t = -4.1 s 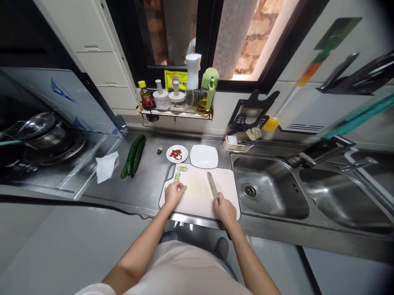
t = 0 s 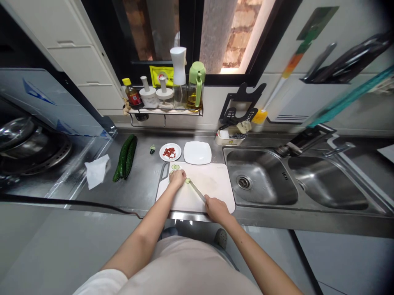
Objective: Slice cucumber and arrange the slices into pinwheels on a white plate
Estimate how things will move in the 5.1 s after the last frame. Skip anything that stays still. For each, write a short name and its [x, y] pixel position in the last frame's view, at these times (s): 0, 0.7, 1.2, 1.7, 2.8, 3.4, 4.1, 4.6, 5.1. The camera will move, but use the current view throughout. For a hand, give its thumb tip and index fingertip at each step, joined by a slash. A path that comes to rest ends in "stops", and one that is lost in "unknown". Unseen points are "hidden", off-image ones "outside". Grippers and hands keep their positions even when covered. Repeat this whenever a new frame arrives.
cleaver with black handle: [199, 193] [197, 192] [198, 192] [197, 191] [197, 190] [198, 190] [206, 188] stops
thin cucumber slice: [188, 180] [188, 180] [188, 180] [188, 180] [188, 180] [188, 180] [189, 181] [176, 185] [172, 183]
left hand: [185, 177]/[185, 177] [185, 177]/[185, 177] [185, 177]/[185, 177] [185, 177]/[185, 177] [185, 177]/[185, 177] [185, 177]/[186, 177] [187, 180]/[187, 179] [173, 184]/[174, 183] [168, 183]/[169, 181]
right hand: [208, 203]/[206, 201] [207, 200]/[203, 198] [208, 201]/[204, 199] [207, 202]/[205, 200] [207, 200]/[204, 198] [208, 198]/[206, 197] [213, 198]/[214, 198] stops

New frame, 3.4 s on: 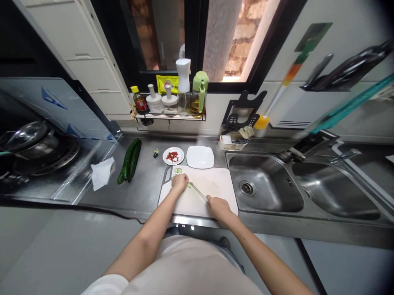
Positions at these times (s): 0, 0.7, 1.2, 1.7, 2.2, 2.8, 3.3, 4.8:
cleaver with black handle: [201, 194] [209, 192] [207, 192] [207, 192] [207, 192] [208, 193] [208, 192] [203, 198]
thin cucumber slice: [190, 185] [191, 185] [178, 189] [174, 187] hidden hidden hidden hidden
thin cucumber slice: [179, 170] [179, 170] [179, 170] [179, 170] [179, 170] [181, 171] [188, 183] [191, 185]
left hand: [187, 181]/[188, 181] [189, 184]/[189, 183] [175, 188]/[176, 186] [171, 186]/[172, 185] [176, 175]/[177, 171] [179, 171]/[180, 170] [187, 180]/[190, 181] [188, 182]/[189, 181]

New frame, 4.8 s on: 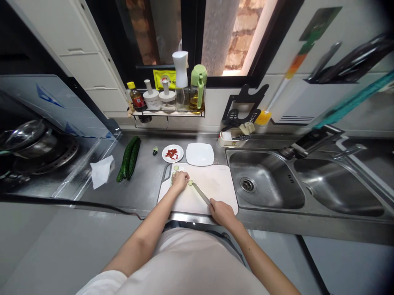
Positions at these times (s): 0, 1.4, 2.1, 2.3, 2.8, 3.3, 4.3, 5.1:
cleaver with black handle: [203, 195] [202, 193] [200, 192] [200, 191] [200, 191] [199, 192] [200, 189] [201, 188]
right hand: [211, 205]/[211, 206] [211, 202]/[210, 203] [210, 200]/[208, 199] [209, 200]/[207, 199] [209, 200]/[207, 199] [209, 200]/[207, 199] [212, 194]/[209, 193] [214, 192]/[210, 192]

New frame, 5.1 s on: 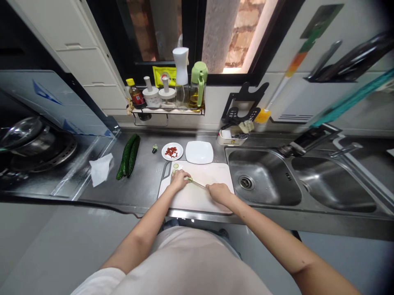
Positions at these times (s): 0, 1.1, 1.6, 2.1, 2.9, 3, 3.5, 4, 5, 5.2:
cleaver with black handle: [200, 185] [212, 184] [212, 182] stops
thin cucumber slice: [190, 179] [190, 180] [190, 179] [190, 185] [173, 185] stops
thin cucumber slice: [175, 166] [175, 166] [175, 166] [175, 166] [175, 166] [175, 166] [175, 166] [176, 165] [194, 182] [193, 183]
left hand: [189, 180]/[190, 177] [189, 180]/[190, 177] [190, 179]/[189, 178] [188, 182]/[190, 182] [169, 186]/[171, 184] [169, 185]/[170, 184] [175, 169]/[173, 164] [176, 166]/[175, 165] [191, 180]/[193, 180] [191, 180]/[192, 180]
right hand: [213, 189]/[209, 189] [219, 195]/[217, 191] stops

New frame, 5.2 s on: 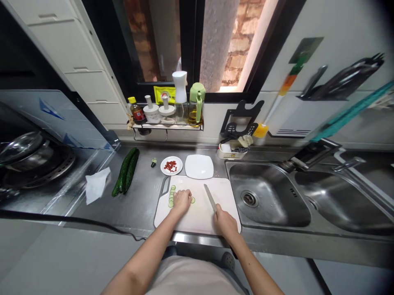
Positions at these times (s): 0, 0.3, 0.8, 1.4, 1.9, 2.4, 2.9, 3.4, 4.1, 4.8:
cleaver with black handle: [211, 198] [211, 199] [205, 209] [204, 214] stops
right hand: [218, 214]/[216, 211] [218, 214]/[216, 211] [213, 221]/[214, 223] [213, 225]/[213, 226] [214, 228]/[212, 227] [214, 227]/[211, 225] [212, 225]/[209, 222] [213, 227]/[210, 223] [215, 226]/[211, 222] [218, 230]/[213, 225]

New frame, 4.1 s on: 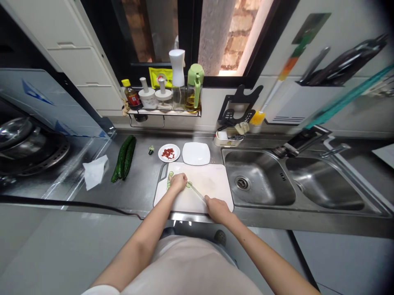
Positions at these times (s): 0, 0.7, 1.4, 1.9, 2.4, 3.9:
cleaver with black handle: [199, 194] [200, 195] [205, 195] [203, 194] [210, 190] [220, 182]
thin cucumber slice: [189, 184] [189, 184] [190, 184] [189, 187] [170, 191] hidden
left hand: [186, 181]/[186, 181] [186, 182]/[187, 181] [188, 183]/[188, 183] [188, 187]/[186, 188] [170, 190]/[167, 191] [184, 170]/[181, 166]
right hand: [211, 205]/[207, 202] [213, 209]/[209, 205] [211, 206]/[212, 206] [209, 204]/[209, 204] [215, 199]/[214, 199] [224, 185]/[229, 187]

